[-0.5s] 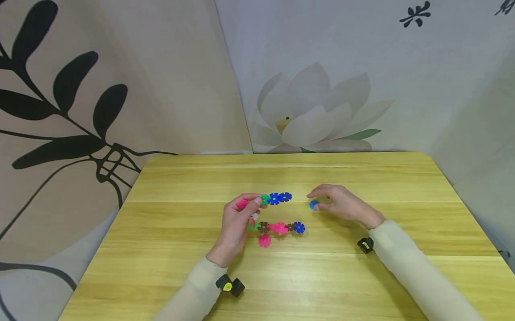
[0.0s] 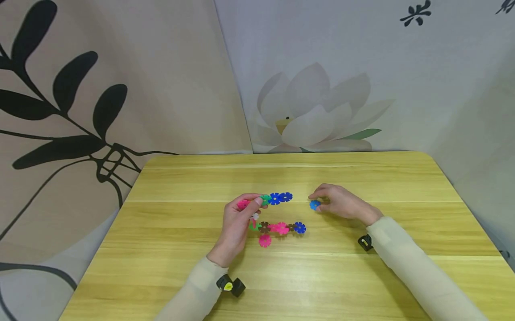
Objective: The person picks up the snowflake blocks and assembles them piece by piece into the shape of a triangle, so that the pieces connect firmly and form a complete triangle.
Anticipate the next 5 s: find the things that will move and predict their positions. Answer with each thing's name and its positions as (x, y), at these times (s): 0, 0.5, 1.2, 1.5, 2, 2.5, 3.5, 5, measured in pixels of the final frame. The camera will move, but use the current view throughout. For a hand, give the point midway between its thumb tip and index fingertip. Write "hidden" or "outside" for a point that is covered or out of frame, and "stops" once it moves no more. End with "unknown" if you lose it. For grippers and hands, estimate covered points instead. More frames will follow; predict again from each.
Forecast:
dark blue snowflake block: (286, 196) (288, 196) (287, 198) (287, 197) (290, 198) (291, 200) (294, 203) (294, 205)
light blue snowflake block: (315, 205) (315, 205) (319, 204) (320, 203) (318, 200) (310, 203) (307, 204) (304, 205)
left hand: (258, 199) (258, 199) (259, 199) (259, 199) (260, 200) (262, 201) (265, 204) (267, 204)
right hand: (307, 205) (309, 206) (313, 204) (314, 203) (313, 203) (304, 202) (300, 201) (296, 203)

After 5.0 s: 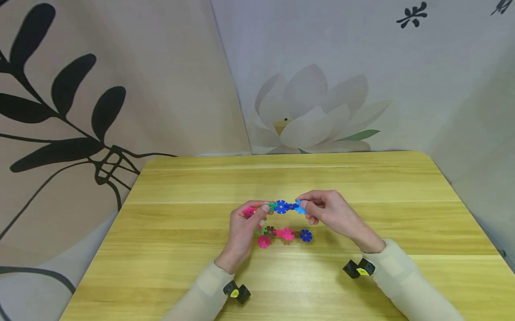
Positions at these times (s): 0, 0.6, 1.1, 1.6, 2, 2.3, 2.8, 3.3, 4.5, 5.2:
multicolored snowflake block chain: (272, 222) (270, 222) (261, 215) (256, 210) (255, 210) (255, 210) (259, 212) (261, 212) (266, 214) (267, 218)
dark blue snowflake block: (292, 207) (288, 202) (277, 193) (269, 188) (267, 188) (268, 188) (271, 190) (273, 190) (281, 194) (283, 198)
light blue snowflake block: (302, 207) (300, 202) (287, 192) (280, 187) (278, 186) (278, 186) (282, 188) (284, 189) (292, 193) (293, 197)
pink snowflake block: (264, 242) (264, 242) (264, 242) (264, 242) (264, 242) (264, 243) (272, 252) (272, 256) (301, 225) (310, 202)
left hand: (265, 205) (260, 203) (249, 197) (242, 193) (240, 192) (241, 192) (244, 194) (246, 194) (253, 197) (255, 201)
right hand: (294, 205) (295, 196) (297, 201) (276, 237) (261, 250) (260, 255) (266, 255) (265, 258) (295, 226) (304, 202)

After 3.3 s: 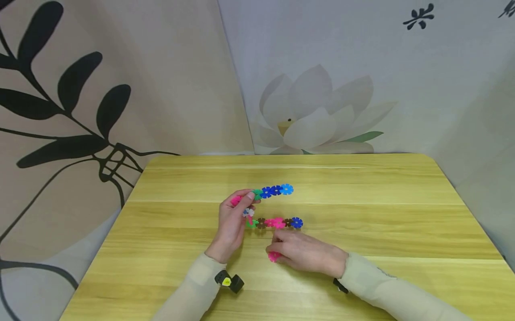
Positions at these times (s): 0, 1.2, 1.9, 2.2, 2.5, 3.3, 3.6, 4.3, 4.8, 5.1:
multicolored snowflake block chain: (263, 212) (269, 214) (270, 218) (270, 219) (270, 220) (272, 220) (272, 222) (270, 216) (269, 211) (268, 210)
dark blue snowflake block: (276, 190) (283, 194) (286, 199) (286, 200) (287, 200) (287, 201) (287, 203) (277, 191) (272, 183) (270, 181)
light blue snowflake block: (287, 189) (295, 193) (296, 198) (297, 200) (297, 200) (297, 201) (298, 201) (287, 188) (281, 180) (279, 177)
pink snowflake block: (274, 256) (304, 225) (313, 202) (312, 201) (311, 200) (309, 200) (308, 198) (297, 186) (291, 174) (287, 172)
left hand: (249, 194) (256, 197) (257, 200) (258, 201) (259, 202) (261, 202) (261, 204) (251, 196) (248, 190) (245, 190)
right hand: (267, 258) (298, 226) (307, 203) (306, 200) (305, 201) (302, 201) (301, 200) (306, 201) (303, 213) (298, 213)

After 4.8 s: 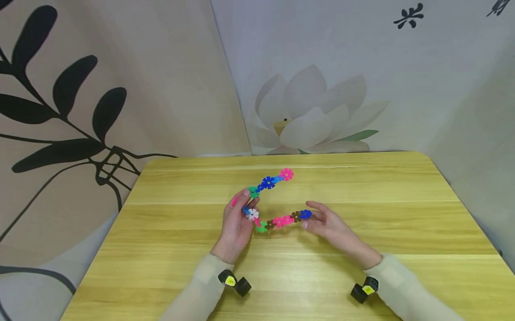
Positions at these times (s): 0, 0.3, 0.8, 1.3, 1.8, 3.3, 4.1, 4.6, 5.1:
multicolored snowflake block chain: (266, 210) (265, 210) (267, 210) (268, 212) (271, 214) (268, 234) (275, 232) (275, 233) (280, 234)
dark blue snowflake block: (269, 183) (266, 181) (263, 181) (265, 184) (268, 188) (259, 209) (269, 210) (269, 211) (271, 214)
light blue snowflake block: (278, 179) (275, 177) (271, 176) (272, 178) (275, 184) (262, 200) (272, 202) stops
pink snowflake block: (286, 174) (283, 172) (278, 170) (278, 172) (282, 178) (266, 193) (275, 194) stops
left hand: (244, 191) (242, 190) (242, 192) (244, 195) (247, 200) (254, 208) (262, 204) (263, 206) (265, 207)
right hand: (300, 213) (294, 213) (291, 211) (288, 206) (286, 205) (280, 210) (277, 206) stops

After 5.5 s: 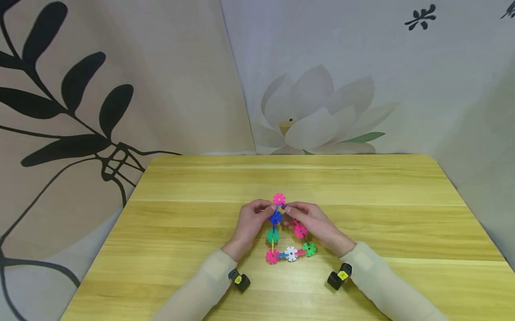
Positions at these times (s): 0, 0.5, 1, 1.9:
multicolored snowflake block chain: (287, 236) (287, 237) (290, 240) (290, 225)
dark blue snowflake block: (276, 218) (275, 218) (277, 221) (280, 207)
light blue snowflake block: (278, 208) (276, 209) (279, 212) (283, 199)
pink snowflake block: (279, 199) (278, 200) (280, 203) (286, 191)
left hand: (270, 206) (269, 197) (271, 201) (272, 192)
right hand: (280, 209) (279, 209) (280, 210) (293, 205)

